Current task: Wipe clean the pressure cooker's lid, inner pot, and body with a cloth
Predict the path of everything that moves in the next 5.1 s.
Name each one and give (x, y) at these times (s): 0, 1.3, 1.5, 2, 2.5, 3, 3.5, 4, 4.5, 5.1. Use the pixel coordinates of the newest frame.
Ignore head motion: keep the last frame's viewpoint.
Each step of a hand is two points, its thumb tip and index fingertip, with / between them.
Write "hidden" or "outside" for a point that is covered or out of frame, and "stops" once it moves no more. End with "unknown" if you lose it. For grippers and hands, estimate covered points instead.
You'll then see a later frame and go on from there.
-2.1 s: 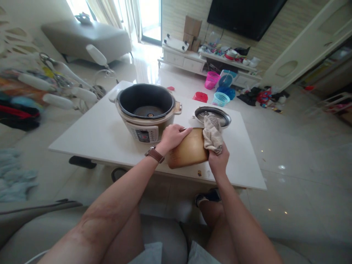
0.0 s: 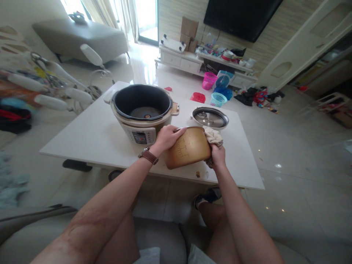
beige patterned cloth: (213, 138) (211, 134) (200, 134) (208, 133) (215, 136) (210, 134) (200, 134) (214, 137) (200, 133) (208, 132)
right hand: (210, 140)/(210, 138) (207, 143)/(208, 137) (199, 151)/(200, 139) (206, 147)/(208, 139) (211, 140)/(212, 137) (207, 144)/(208, 138) (199, 152)/(199, 139) (211, 140)/(211, 136) (200, 151)/(201, 139) (207, 147)/(208, 139)

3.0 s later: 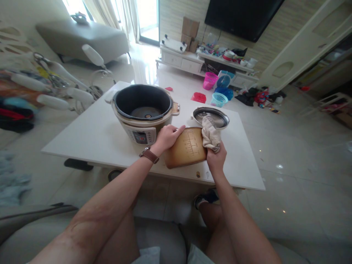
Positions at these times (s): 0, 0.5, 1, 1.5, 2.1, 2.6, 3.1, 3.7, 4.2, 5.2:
beige patterned cloth: (211, 134) (200, 134) (215, 137) (200, 133) (208, 132) (214, 137) (207, 133) (211, 134) stops
right hand: (207, 144)/(208, 138) (199, 152)/(199, 139) (211, 140)/(211, 136) (200, 151)/(201, 139) (207, 147)/(208, 139) (212, 141)/(211, 138) (203, 146)/(204, 139) (208, 142)/(208, 137) stops

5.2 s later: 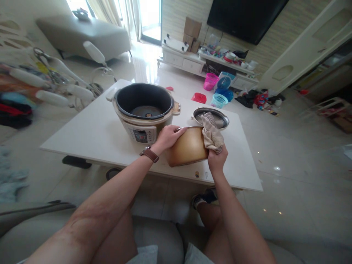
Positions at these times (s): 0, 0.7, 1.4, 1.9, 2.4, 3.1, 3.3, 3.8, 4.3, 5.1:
gold inner pot with black interior: (188, 147) (183, 149) (187, 147) (186, 147) (180, 152) (187, 147) (186, 147) (179, 150) (186, 146) (176, 153)
beige patterned cloth: (212, 133) (204, 132) (212, 134) (213, 135) (197, 134) (213, 136) (213, 138) (199, 134) (212, 134) (193, 134)
left hand: (186, 127)/(175, 137) (185, 128)/(178, 138) (187, 128)/(179, 138) (186, 127)/(176, 138) (185, 129)/(179, 138) (186, 128)/(175, 137) (186, 128)/(175, 138) (186, 128)/(176, 137) (184, 125)/(174, 135) (179, 129)/(177, 136)
right hand: (209, 144)/(210, 138) (200, 148)/(202, 139) (209, 143)/(209, 137) (210, 142)/(209, 138) (196, 153)/(196, 140) (210, 141)/(209, 139) (209, 142)/(209, 140) (198, 150)/(199, 139) (209, 143)/(209, 137) (192, 153)/(192, 140)

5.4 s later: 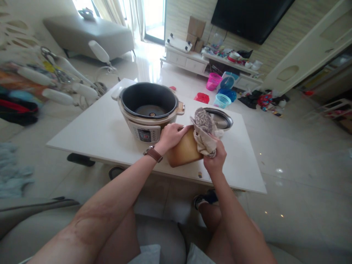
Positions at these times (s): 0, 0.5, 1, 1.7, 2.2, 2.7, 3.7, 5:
gold inner pot with black interior: (185, 148) (189, 146) (182, 154) (195, 146) (189, 147) (186, 147) (194, 146) (192, 151)
beige patterned cloth: (205, 133) (216, 135) (198, 133) (228, 134) (216, 134) (208, 143) (223, 135) (230, 145)
left hand: (187, 127)/(181, 137) (189, 126)/(181, 137) (185, 130)/(180, 136) (183, 123)/(181, 133) (176, 128)/(177, 131) (176, 129)/(178, 133) (186, 124)/(182, 135) (199, 171)/(183, 170)
right hand: (204, 148)/(205, 138) (212, 142)/(212, 138) (196, 153)/(197, 140) (222, 146)/(224, 136) (212, 154)/(216, 137) (201, 166)/(206, 146) (216, 150)/(223, 135) (233, 147)/(232, 143)

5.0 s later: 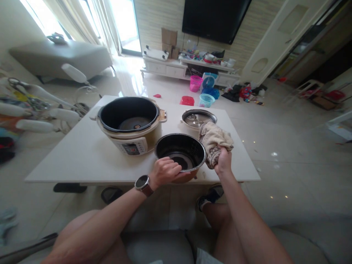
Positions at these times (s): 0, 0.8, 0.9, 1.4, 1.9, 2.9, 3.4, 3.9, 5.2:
gold inner pot with black interior: (180, 155) (185, 159) (185, 159) (185, 159) (185, 160) (188, 154) (189, 157) stops
beige patterned cloth: (215, 142) (173, 151) (170, 156) (170, 161) (181, 154) (178, 164) (181, 168) (183, 169) (179, 166)
left hand: (190, 173)/(175, 175) (189, 184)/(181, 183) (189, 184)/(181, 184) (167, 174)/(165, 159) (167, 172)/(162, 160) (177, 172)/(169, 162) (169, 167)/(168, 163) (175, 173)/(170, 159) (173, 169)/(172, 158)
right hand: (218, 143)/(217, 140) (178, 156)/(173, 151) (174, 160)/(168, 155) (176, 170)/(169, 167) (189, 160)/(185, 156) (182, 171)/(180, 171) (187, 173)/(184, 174) (190, 173)/(188, 172) (184, 173)/(180, 172)

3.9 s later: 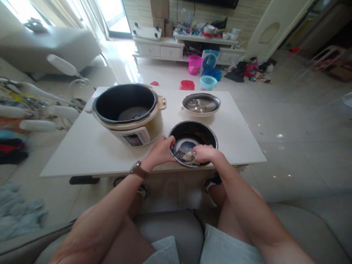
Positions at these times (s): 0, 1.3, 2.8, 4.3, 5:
gold inner pot with black interior: (193, 144) (195, 145) (195, 143) (197, 142) (219, 132)
beige patterned cloth: (188, 156) (183, 153) (191, 155) (194, 142) (236, 137)
left hand: (179, 160)/(173, 147) (177, 156)/(175, 146) (176, 154)/(176, 141) (180, 154)/(177, 140) (212, 150)/(213, 132)
right hand: (194, 159)/(193, 158) (188, 160)/(184, 159) (197, 159)/(193, 159) (196, 141)/(190, 135) (250, 133)/(247, 132)

